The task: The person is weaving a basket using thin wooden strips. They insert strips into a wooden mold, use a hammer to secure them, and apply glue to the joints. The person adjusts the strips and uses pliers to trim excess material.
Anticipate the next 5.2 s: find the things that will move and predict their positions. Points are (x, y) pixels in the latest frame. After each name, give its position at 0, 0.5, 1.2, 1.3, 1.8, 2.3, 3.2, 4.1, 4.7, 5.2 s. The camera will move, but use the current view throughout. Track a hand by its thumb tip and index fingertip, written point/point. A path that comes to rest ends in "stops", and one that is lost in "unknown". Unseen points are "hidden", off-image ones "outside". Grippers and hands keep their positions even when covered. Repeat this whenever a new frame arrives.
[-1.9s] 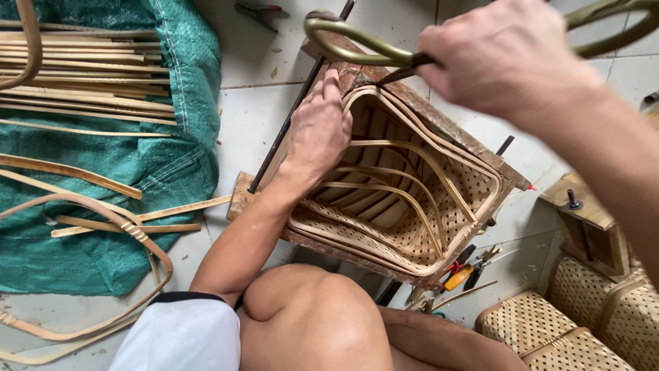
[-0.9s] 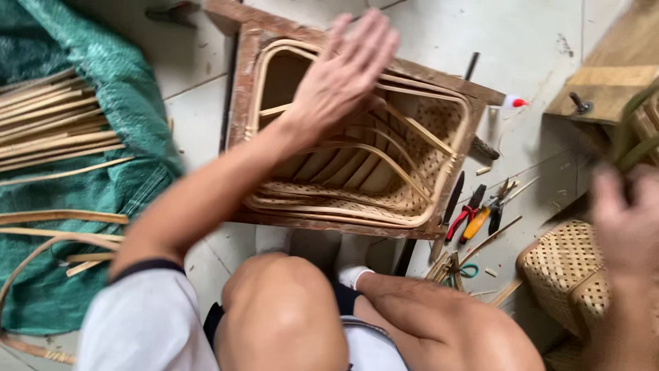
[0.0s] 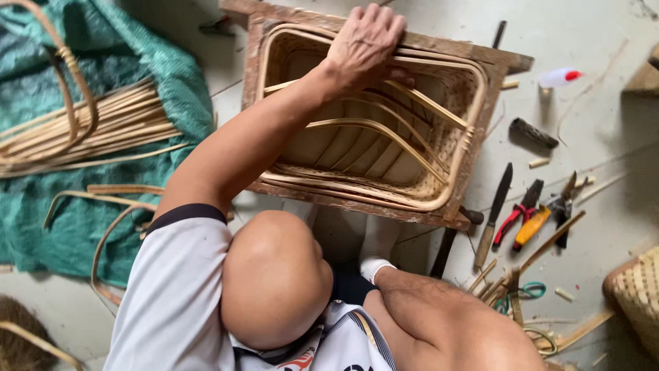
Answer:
dark metal hammer: (448, 242) (448, 242) (537, 234) (525, 178) outside (558, 8) (467, 190) (421, 239) (425, 221) (428, 246)
wooden mold holding woven baskets: (369, 118) (369, 118) (369, 118) (369, 118) (369, 118) (369, 118) (369, 118) (322, 114) (317, 122) (311, 112)
left hand: (401, 45)/(389, 21) (367, 59)/(358, 42) (400, 14)/(390, 19) (406, 20)/(394, 23) (391, 26)/(385, 26) (385, 12)/(379, 18) unknown
right hand: (487, 259)/(491, 260) (457, 246)/(463, 240) (523, 234)/(519, 234) (517, 193)/(515, 185) (284, 16)/(291, 3) (546, 54)/(550, 27) (463, 193)/(469, 176) (417, 256)/(427, 236) (413, 233)/(422, 224) (509, 251)/(513, 249)

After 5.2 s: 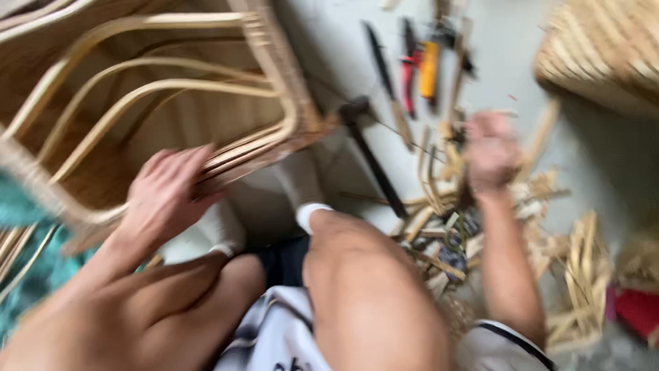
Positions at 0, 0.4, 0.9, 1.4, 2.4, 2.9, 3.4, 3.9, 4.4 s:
wooden mold holding woven baskets: (154, 103) (199, 75) (188, 83) stops
short bamboo strip: (463, 170) (310, 87) (311, 88) (312, 89) (241, 35) (230, 25) (257, 60) (261, 28) (261, 28)
short bamboo strip: hidden hidden hidden hidden hidden hidden hidden (446, 184) (340, 90)
left hand: (224, 193)/(216, 149) (264, 176)/(257, 144) outside (141, 226)/(87, 212) (241, 57)/(222, 29) unknown
right hand: (474, 122)/(477, 117) outside unknown

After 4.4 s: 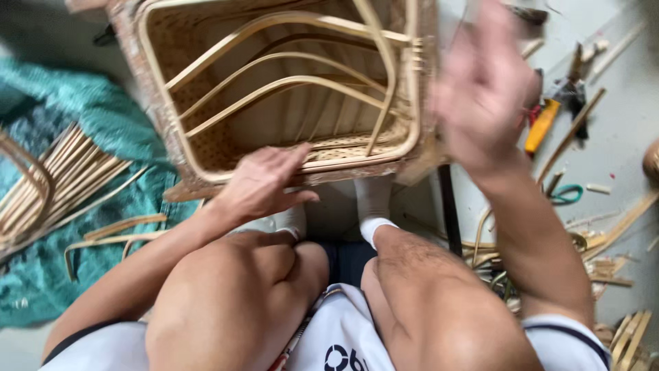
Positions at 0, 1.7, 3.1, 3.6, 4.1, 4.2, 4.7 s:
short bamboo strip: (438, 134) (360, 52) stops
short bamboo strip: hidden hidden (313, 51) (316, 52) (326, 76) (322, 86) (323, 67)
left hand: (312, 190)/(308, 150) (270, 21)/outside (300, 174)/(296, 140) unknown
right hand: (465, 56)/(468, 22) (417, 86)/(426, 51) (305, 1)/outside (292, 7)/outside outside (286, 18)/outside (488, 223)/(497, 235)

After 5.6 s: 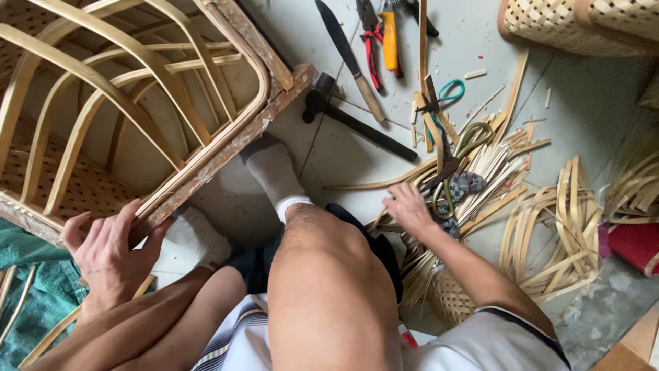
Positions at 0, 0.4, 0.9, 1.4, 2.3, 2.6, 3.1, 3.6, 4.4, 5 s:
short bamboo strip: hidden (412, 196) (397, 199) (91, 78) (55, 75) (100, 90) (86, 148) stops
wide pale bamboo strip: (513, 91) (513, 91) (513, 91) (513, 91) (513, 91) (513, 91) (513, 91) (513, 91) (513, 91) (490, 96)
long straight bamboo strip: (423, 43) (423, 43) (423, 43) (423, 43) (423, 43) (423, 43) (423, 43) (424, 34) (360, 54) outside
curved brownish bamboo strip: (432, 118) (427, 116) (381, 57) stops
left hand: (164, 220)/(138, 206) (161, 219)/(134, 202) (160, 223)/(125, 203) (171, 181)/(173, 154) (24, 118)/outside outside (98, 209)/(81, 180) (140, 233)/(126, 212) (129, 243)/(114, 222) (104, 251)/(96, 228)
right hand: (393, 200)/(387, 199) (416, 132)/(427, 125) (393, 193)/(397, 198) (174, 123)/(158, 102) (38, 31)/outside (50, 51)/(34, 24) (176, 104)/(155, 65) (422, 34)/(430, 35) (483, 56)/(486, 46) (474, 122)/(479, 123)

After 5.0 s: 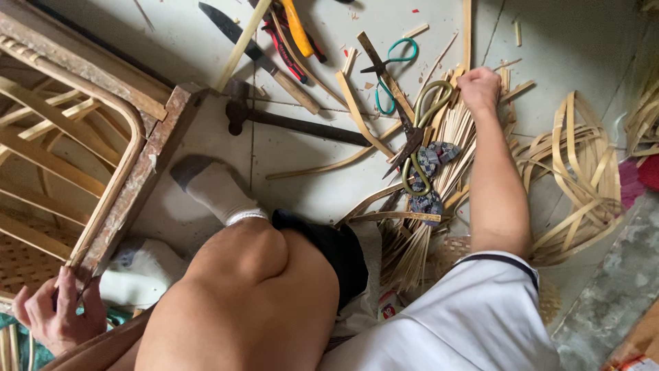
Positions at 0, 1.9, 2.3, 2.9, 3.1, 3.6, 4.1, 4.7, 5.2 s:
dark metal hammer: (288, 123) (288, 123) (288, 123) (288, 123) (288, 123) (304, 106) (92, 257) (134, 160) (8, 309)
wooden mold holding woven baskets: (46, 160) (46, 160) (46, 160) (46, 160) (46, 160) (46, 160) (46, 160) (46, 160) outside
wide pale bamboo strip: (466, 41) outside outside outside stops
right hand: (457, 74)/(463, 75) outside outside (344, 80)/(348, 68) (317, 98)/(319, 85) (328, 118)/(331, 103) (166, 222)/(129, 209) (221, 151)/(197, 135) (99, 270)/(67, 257)

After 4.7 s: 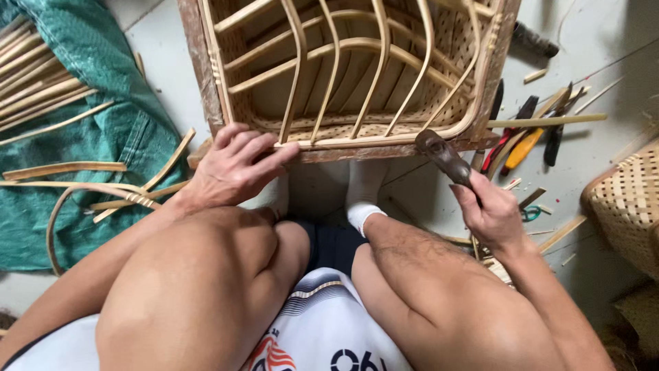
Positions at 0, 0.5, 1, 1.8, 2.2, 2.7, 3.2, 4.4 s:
dark metal hammer: (451, 165) (309, 173) (211, 137) outside outside outside (542, 40) outside
wooden mold holding woven baskets: (350, 57) (356, 54) (346, 53) (309, 34) (309, 34) (325, 35) (361, 39) outside
left hand: (269, 167)/(296, 148) (225, 135)/(201, 91) (172, 110)/(198, 97) (165, 89)/(167, 69) unknown
right hand: (459, 195)/(460, 176) (342, 194)/(331, 166) (262, 154)/(246, 119) outside outside outside (526, 65)/(524, 46) (563, 9)/outside

